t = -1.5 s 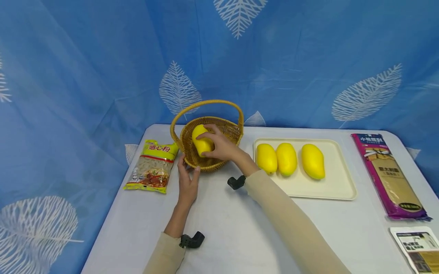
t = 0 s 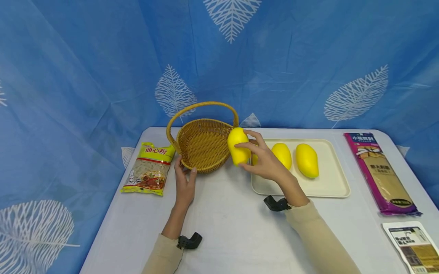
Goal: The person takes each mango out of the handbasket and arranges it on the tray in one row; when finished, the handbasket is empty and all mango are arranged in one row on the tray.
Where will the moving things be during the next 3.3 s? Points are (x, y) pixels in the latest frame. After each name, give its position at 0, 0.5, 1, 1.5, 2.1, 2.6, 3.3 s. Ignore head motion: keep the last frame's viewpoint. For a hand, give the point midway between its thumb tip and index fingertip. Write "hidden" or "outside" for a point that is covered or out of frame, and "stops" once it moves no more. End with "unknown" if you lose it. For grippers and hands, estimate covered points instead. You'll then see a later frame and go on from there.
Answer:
yellow mango: (239, 146) (278, 143) (318, 148) (335, 154) (328, 161) stops
right hand: (240, 156) (278, 153) (318, 156) (335, 162) (328, 166) stops

